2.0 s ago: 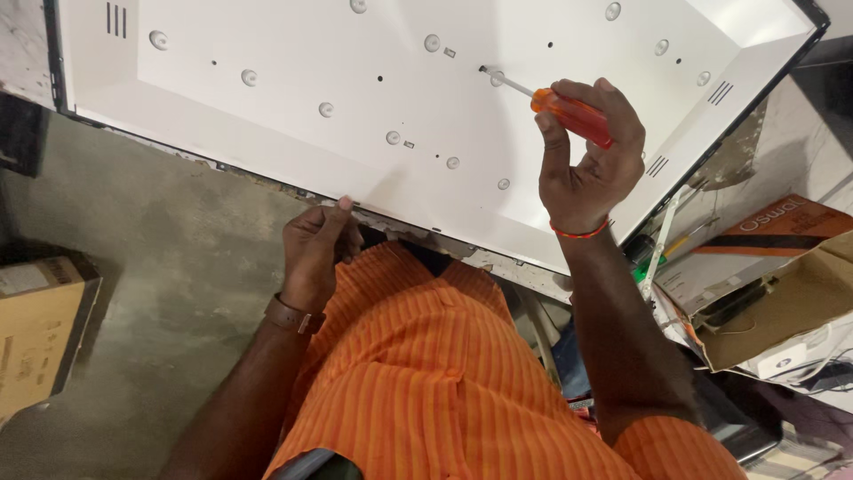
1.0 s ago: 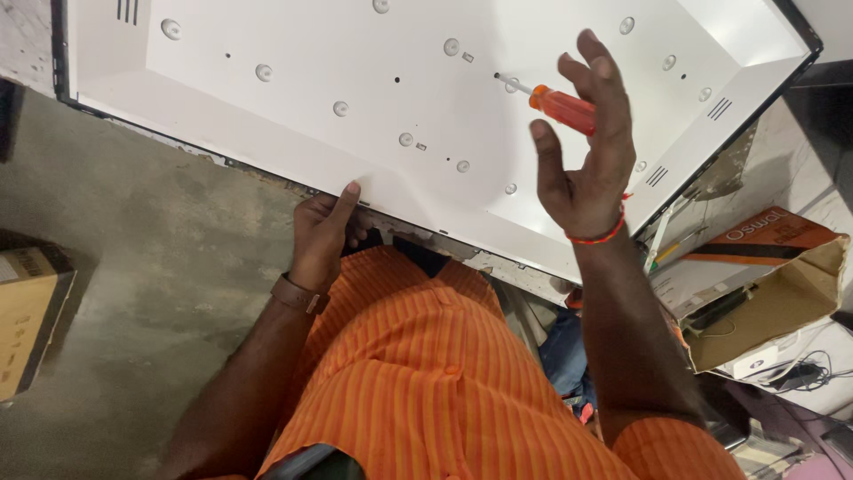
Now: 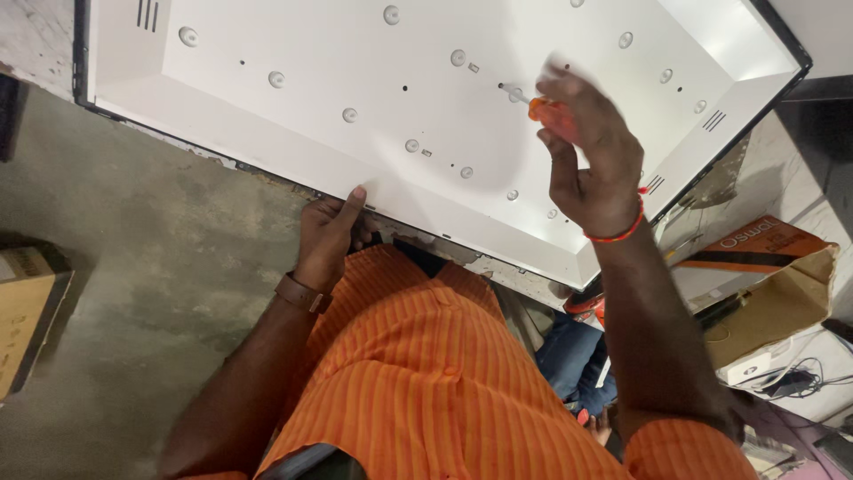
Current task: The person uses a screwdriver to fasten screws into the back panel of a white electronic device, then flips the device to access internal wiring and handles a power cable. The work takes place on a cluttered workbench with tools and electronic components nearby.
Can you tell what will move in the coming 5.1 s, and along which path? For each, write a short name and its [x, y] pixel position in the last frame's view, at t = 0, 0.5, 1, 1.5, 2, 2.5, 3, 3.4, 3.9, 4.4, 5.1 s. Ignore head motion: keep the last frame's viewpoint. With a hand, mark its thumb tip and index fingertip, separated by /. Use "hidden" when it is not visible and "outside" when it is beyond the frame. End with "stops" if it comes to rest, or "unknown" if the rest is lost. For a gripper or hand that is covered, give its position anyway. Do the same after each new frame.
red-orange handled screwdriver: [549, 115] [558, 108] [550, 114] [619, 129] [591, 200] [587, 204] [593, 216] [594, 222] [582, 225] [578, 223] [570, 220]
small dark screw: hidden hidden hidden hidden hidden hidden hidden [452, 157] [445, 165] [445, 165] [475, 161]
left hand: [359, 188]/[369, 213] [361, 191]/[370, 219] [361, 190]/[369, 216] [356, 232]/[366, 216] [438, 129]/[438, 144] [442, 136]/[458, 141] [429, 134]/[457, 151] [433, 148]/[454, 154] [432, 156]/[449, 156] [430, 158]/[448, 157] [377, 156]/[407, 180]
right hand: [543, 126]/[564, 73] [527, 112]/[584, 78] [543, 123]/[581, 85] [605, 129]/[696, 101] [580, 203]/[662, 176] [577, 205]/[663, 181] [578, 219]/[672, 198] [576, 226]/[677, 214] [567, 231]/[664, 214] [565, 228]/[658, 214] [555, 228]/[635, 212]

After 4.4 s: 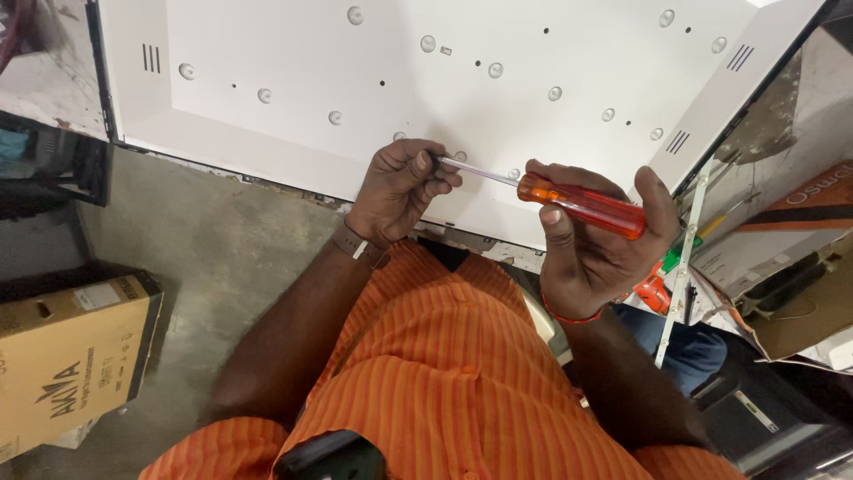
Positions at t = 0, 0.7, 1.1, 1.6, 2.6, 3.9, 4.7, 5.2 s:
red-orange handled screwdriver: [562, 199] [557, 197] [504, 195] [484, 192] [480, 185] [510, 187] [601, 220] [635, 226]
small dark screw: [437, 157] [452, 148] [445, 150] [446, 147] [451, 148] [503, 141] [509, 159] [509, 159]
left hand: [421, 152]/[440, 148] [368, 157]/[402, 177] [359, 194]/[373, 217] [357, 181]/[367, 209] [362, 183]/[374, 206] [378, 167]/[385, 182] [423, 172]/[434, 164] [481, 125]/[496, 140]
right hand: [552, 206]/[644, 179] [545, 207]/[619, 180] [497, 198]/[523, 176] [490, 209]/[495, 188] [478, 212]/[485, 192] [491, 193]/[488, 180] [583, 226]/[629, 206] [649, 226]/[708, 198]

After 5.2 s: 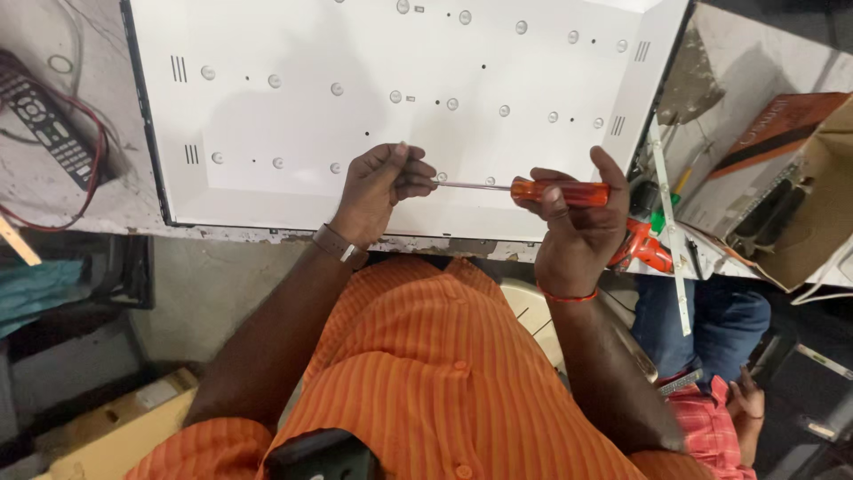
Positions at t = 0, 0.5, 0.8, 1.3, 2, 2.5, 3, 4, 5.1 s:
red-orange handled screwdriver: [544, 192] [521, 173] [512, 171] [518, 169] [505, 154] [522, 134] [508, 13] [479, 10] outside
small dark screw: hidden hidden [394, 171] [401, 162] [403, 146] [405, 113] [430, 4] [426, 3] [423, 13]
left hand: [402, 147]/[421, 156] [363, 160]/[383, 161] [367, 164]/[384, 162] [384, 158]/[400, 156] [386, 143]/[405, 142] [373, 122]/[406, 124] [360, 182]/[371, 166] [334, 180]/[349, 177] [304, 188]/[311, 191]
right hand: [552, 188]/[596, 151] [531, 175]/[567, 139] [519, 175]/[559, 141] [521, 175]/[566, 140] [508, 166]/[552, 118] [525, 142]/[573, 102] [504, 21]/outside [480, 16]/outside [470, 8]/outside

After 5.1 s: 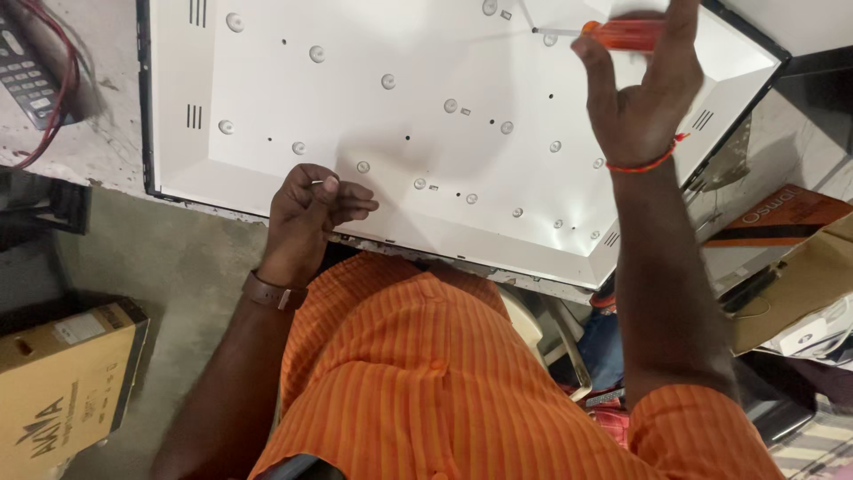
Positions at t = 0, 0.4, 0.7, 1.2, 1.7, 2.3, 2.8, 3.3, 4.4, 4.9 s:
red-orange handled screwdriver: [610, 35] [608, 35] [604, 45] [601, 34] [586, 41] [471, 190] [451, 208] [435, 216] [414, 207] [457, 89]
small dark screw: hidden hidden hidden hidden hidden [342, 170] [330, 183] [334, 186] [335, 165] [319, 64]
left hand: [332, 178]/[338, 181] [318, 156]/[340, 163] [319, 152]/[341, 161] [324, 154]/[336, 163] [324, 160]/[340, 163] [302, 165]/[324, 162] [307, 180]/[322, 176] [315, 183]/[327, 177] [314, 161]/[329, 158] [308, 160]/[326, 141]
right hand: [587, 40]/outside [604, 43]/outside [593, 38]/outside [588, 35]/outside [578, 37]/outside [475, 198]/[559, 138] [451, 221]/[519, 172] [439, 224]/[495, 177] [418, 214]/[463, 176] [460, 98]/[516, 43]

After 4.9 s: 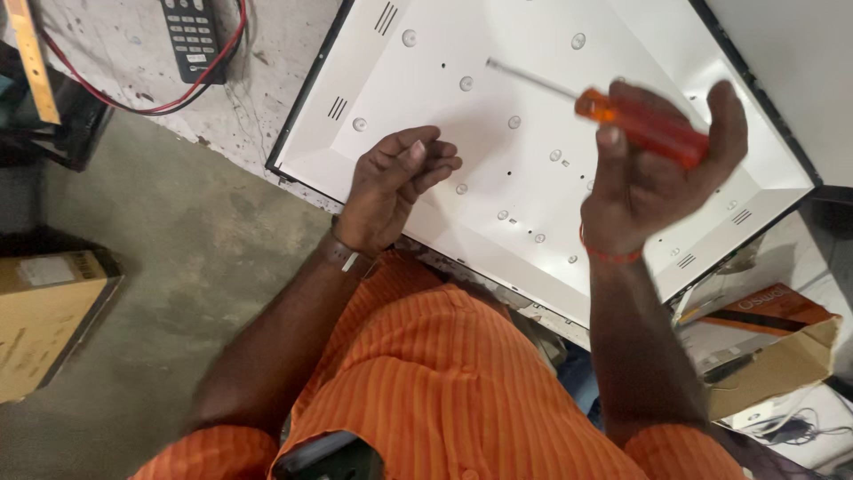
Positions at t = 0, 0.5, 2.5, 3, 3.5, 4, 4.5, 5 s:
red-orange handled screwdriver: [621, 119] outside hidden hidden hidden [588, 198] [587, 213] [581, 227]
left hand: [417, 146]/[436, 133] [371, 190]/[382, 182] [374, 182]/[384, 178] [383, 177]/[390, 171] [395, 150]/[401, 138] [409, 156]/[420, 152] [409, 157]/[420, 156] [417, 163]/[424, 158]
right hand: [611, 127]/[711, 95] [592, 9]/outside unknown

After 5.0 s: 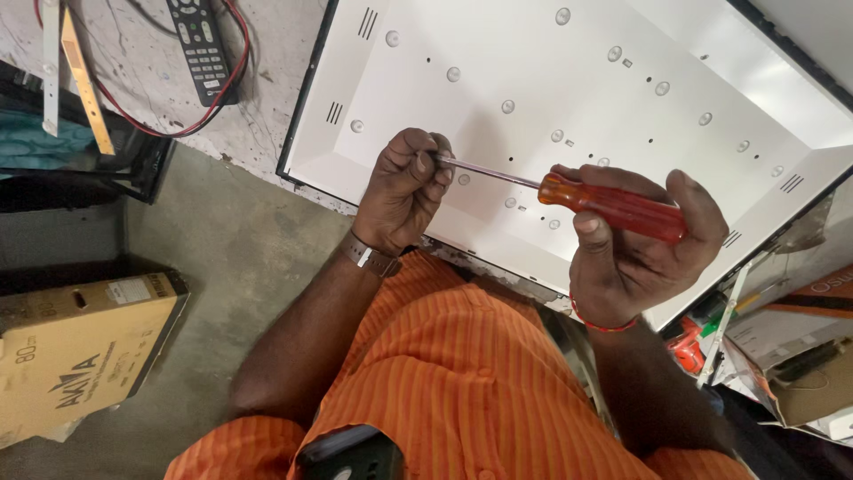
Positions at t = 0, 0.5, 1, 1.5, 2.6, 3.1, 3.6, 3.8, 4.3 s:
red-orange handled screwdriver: [589, 200] [590, 208] [587, 149] [504, 75] [466, 81] [464, 77] [460, 76] [456, 80] [452, 67]
small dark screw: [439, 157] [445, 151] [453, 101] [434, 64] [434, 79] [435, 78] [429, 77] [428, 77] [427, 66]
left hand: [423, 154]/[430, 149] [432, 150]/[441, 144] [411, 138]/[437, 128] [350, 178]/[366, 195] [352, 181]/[351, 207] stops
right hand: [592, 211]/[682, 181] [588, 224]/[682, 196] [582, 158]/[655, 124] [500, 81]/[524, 40] [448, 97]/[448, 26] [462, 91]/[446, 33] [445, 87]/[448, 33] [448, 84]/[437, 40] [450, 75]/[441, 19]

